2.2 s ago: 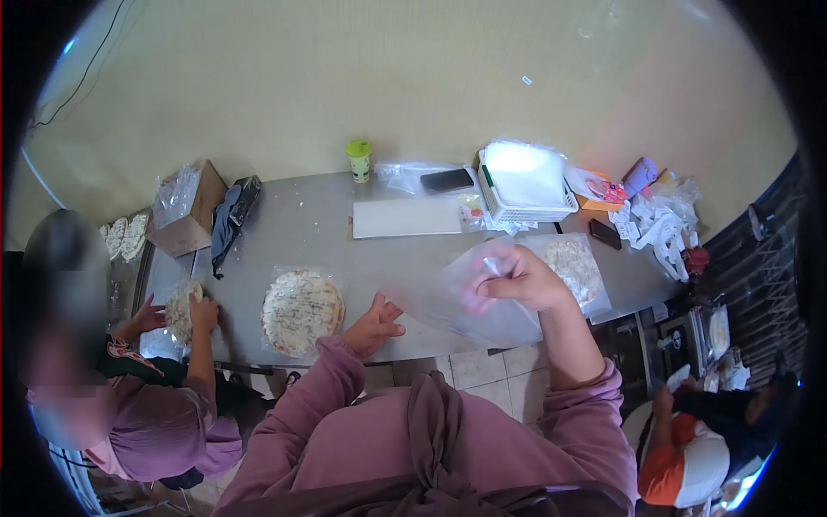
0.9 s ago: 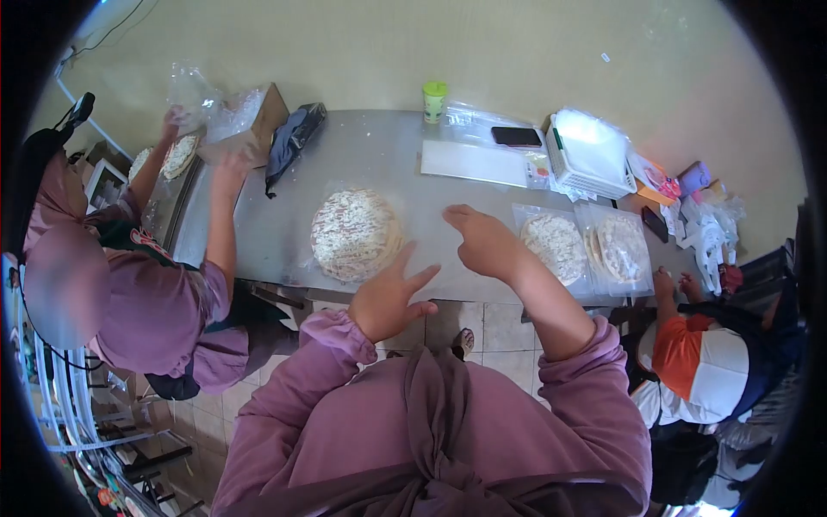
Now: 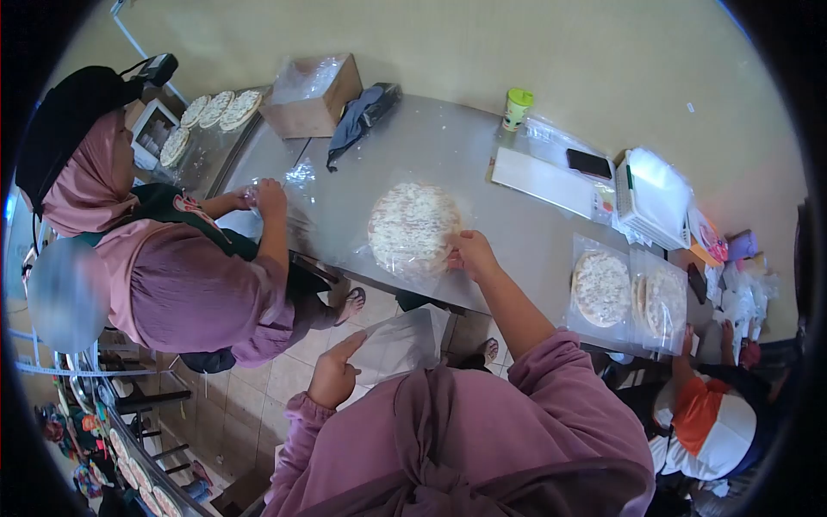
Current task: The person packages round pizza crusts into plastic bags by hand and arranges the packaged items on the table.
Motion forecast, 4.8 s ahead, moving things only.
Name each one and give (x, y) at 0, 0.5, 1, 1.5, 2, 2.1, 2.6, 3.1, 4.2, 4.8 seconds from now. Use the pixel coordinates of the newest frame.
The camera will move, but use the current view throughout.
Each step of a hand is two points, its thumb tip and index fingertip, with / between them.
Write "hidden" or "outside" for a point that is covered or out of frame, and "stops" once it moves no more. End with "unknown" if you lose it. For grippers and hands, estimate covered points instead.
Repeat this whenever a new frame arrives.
clear plastic bag: (394, 346) (365, 341) (371, 309) (557, 217) (598, 238) (601, 242) (597, 255) (578, 248) (563, 248) (609, 289)
round topped pizza crust: (413, 229) (412, 223) (560, 258) (601, 295) (580, 274) (581, 268) (592, 257) (579, 247) (562, 245) (609, 285)
left hand: (349, 369)/(365, 335) (319, 376)/(334, 341) (284, 327)/(295, 279) (517, 191)/(545, 166) (553, 214)/(580, 201) (552, 219)/(580, 209) (552, 233)/(557, 227) (558, 279)/(552, 279) (560, 309)/(556, 305) (579, 307)/(574, 274)
right hand: (448, 236)/(454, 235) (435, 217)/(429, 209) (591, 252)/(566, 228) (636, 293)/(621, 272) (615, 270)/(602, 248) (612, 266)/(599, 245) (609, 252)/(599, 232) (604, 248)/(587, 227) (576, 261)/(557, 263) (615, 307)/(605, 295)

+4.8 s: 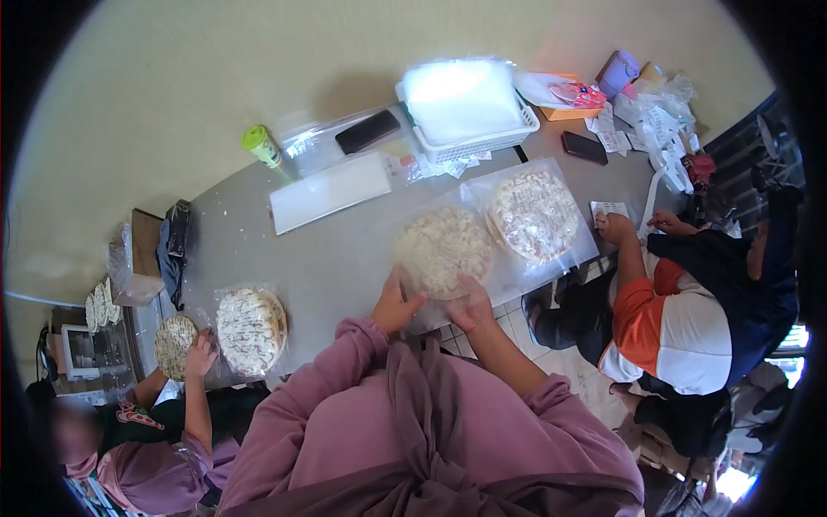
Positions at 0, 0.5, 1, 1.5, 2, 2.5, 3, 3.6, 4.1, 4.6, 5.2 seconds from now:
clear plastic bag: hidden hidden (463, 97) (365, 179) (401, 275) (354, 295) (339, 388) (355, 389) (352, 386) (332, 373) (288, 427)
left hand: (423, 296)/(401, 265) (438, 307)/(403, 254) (394, 320)/(354, 284) (357, 295)/(336, 265) (335, 294)/(343, 288) (293, 323)/(296, 327) (310, 357)/(302, 367) (331, 383)/(312, 375) (317, 379)/(320, 353) (300, 392)/(312, 373) (272, 413)/(287, 386)
right hand: (461, 273)/(448, 263) (500, 211)/(495, 199) (439, 137)/(442, 136) (409, 180)/(412, 177) (436, 217)/(437, 220) (431, 250)/(435, 233) (333, 390)/(310, 348) (348, 364)/(357, 358) (344, 345)/(359, 342) (325, 367)/(341, 363) (272, 428)/(259, 412)

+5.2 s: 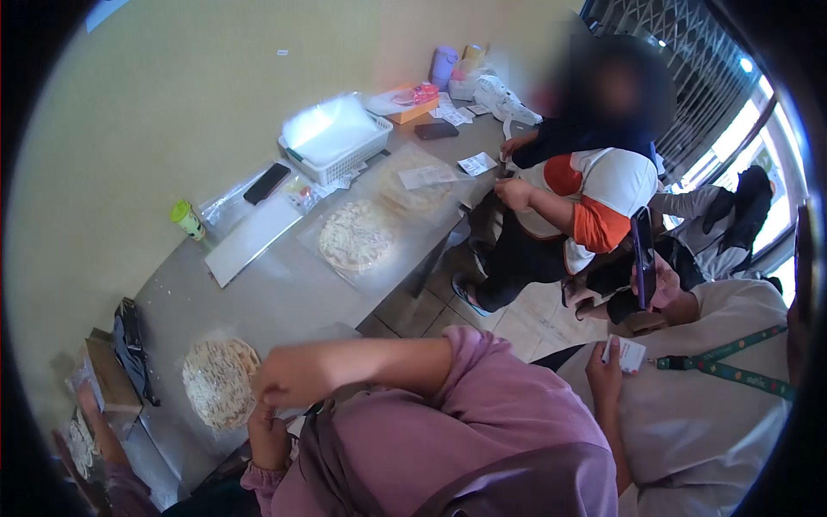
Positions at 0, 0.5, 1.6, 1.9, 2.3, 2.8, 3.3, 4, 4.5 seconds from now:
clear plastic bag: (295, 416) (289, 422) (275, 477) (237, 493) (214, 437) (261, 267) (285, 254) (299, 295) (306, 324)
round topped pizza crust: (220, 383) (220, 383) (215, 385) (225, 348) (311, 276) (361, 243) (313, 277) (310, 303) (308, 322)
left hand: (276, 426)/(279, 386) (277, 443)/(269, 417) outside/(277, 510) outside (185, 485)/(151, 445) (212, 252)/(207, 215) (248, 261)/(254, 229) (273, 331)/(269, 332) (309, 363)/(305, 369)
right hand: (277, 397)/(259, 389) (322, 423)/(302, 407) (219, 373)/(214, 366) (241, 317)/(225, 324) (334, 237)/(302, 238) (375, 206)/(351, 207) (331, 224)/(305, 225) unknown

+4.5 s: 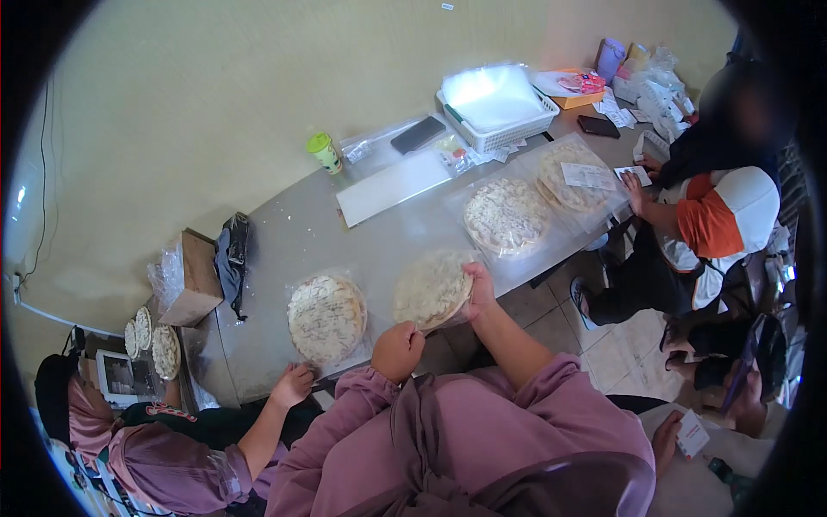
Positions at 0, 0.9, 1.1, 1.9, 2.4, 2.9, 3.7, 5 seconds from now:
clear plastic bag: (430, 292) (503, 219) stops
round topped pizza crust: (433, 290) (503, 216) stops
clear plastic bag: hidden hidden hidden (496, 96) (432, 152) (387, 244) (364, 304) (259, 332)
left hand: (421, 333)/(414, 337) (482, 293)/(475, 269) (491, 264)/(470, 230) (451, 265)/(427, 249) (407, 259)/(380, 238) (350, 284)/(357, 271) (383, 304)/(369, 308) (224, 360)/(199, 332)
right hand: (467, 258)/(438, 257) (526, 232)/(519, 227) (541, 250)/(539, 254) (477, 130)/(481, 126) (445, 157)/(453, 168) (432, 185)/(420, 203) (375, 264)/(365, 255) (354, 300)/(357, 293)

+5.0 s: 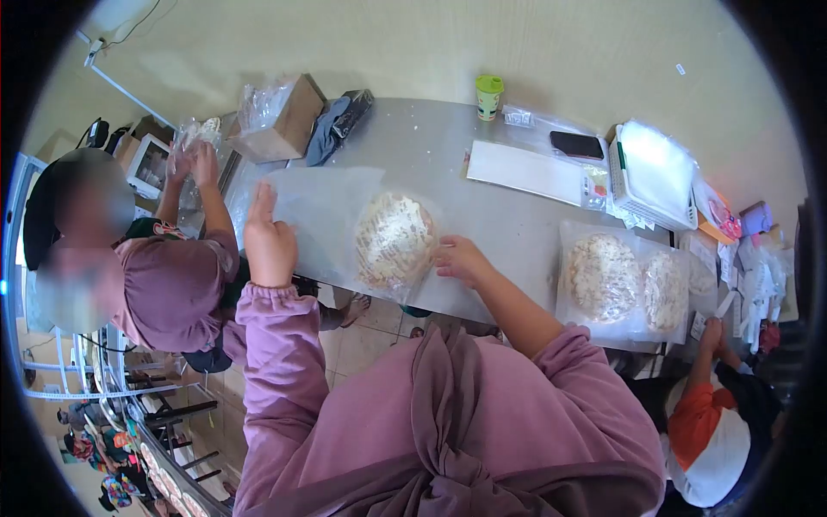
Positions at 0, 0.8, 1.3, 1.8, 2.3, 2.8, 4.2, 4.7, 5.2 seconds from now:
clear plastic bag: (329, 220) (289, 191) (322, 178) (474, 196) (507, 228) (522, 244) (580, 265) (637, 282) (672, 293)
round topped pizza crust: (395, 240) (411, 239) (458, 258) (521, 270) (527, 251) (537, 252) (585, 265) (641, 282) (674, 291)
left hand: (276, 225)/(268, 183) (232, 202)/(227, 155) (291, 164)/(297, 123) (444, 160)/(466, 133) (466, 194)/(504, 183) (471, 219)/(482, 209) (526, 336)/(522, 332) (587, 329)/(587, 326) (582, 309)/(582, 307)
right hand: (433, 248)/(438, 241) (445, 233)/(440, 219) (504, 243)/(479, 224) (575, 257)/(550, 238) (571, 234)/(542, 217) (578, 246)/(551, 220) (601, 310)/(598, 275) (648, 317)/(646, 295) (685, 323)/(686, 315)

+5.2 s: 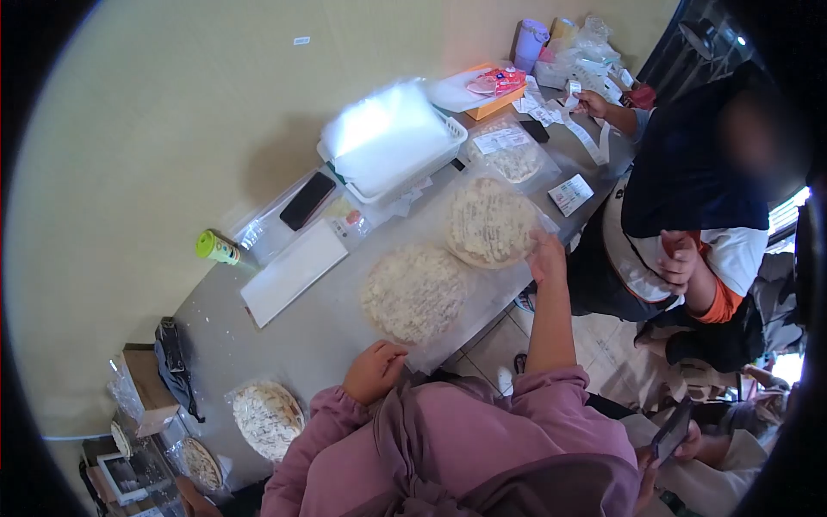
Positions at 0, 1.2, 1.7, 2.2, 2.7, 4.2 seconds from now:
clear plastic bag: hidden (371, 179) (323, 425) (277, 414) (298, 440) (185, 435)
left hand: (403, 361)/(406, 356) (332, 392)/(327, 377) (275, 430)/(272, 401) (249, 431)/(252, 432) (288, 416)/(278, 417) (178, 471)/(153, 453)
right hand: (534, 230)/(531, 218) (340, 219)/(334, 210) (290, 458)/(278, 448) (324, 379)/(311, 343) (271, 438)/(259, 426) (223, 408)/(211, 397)

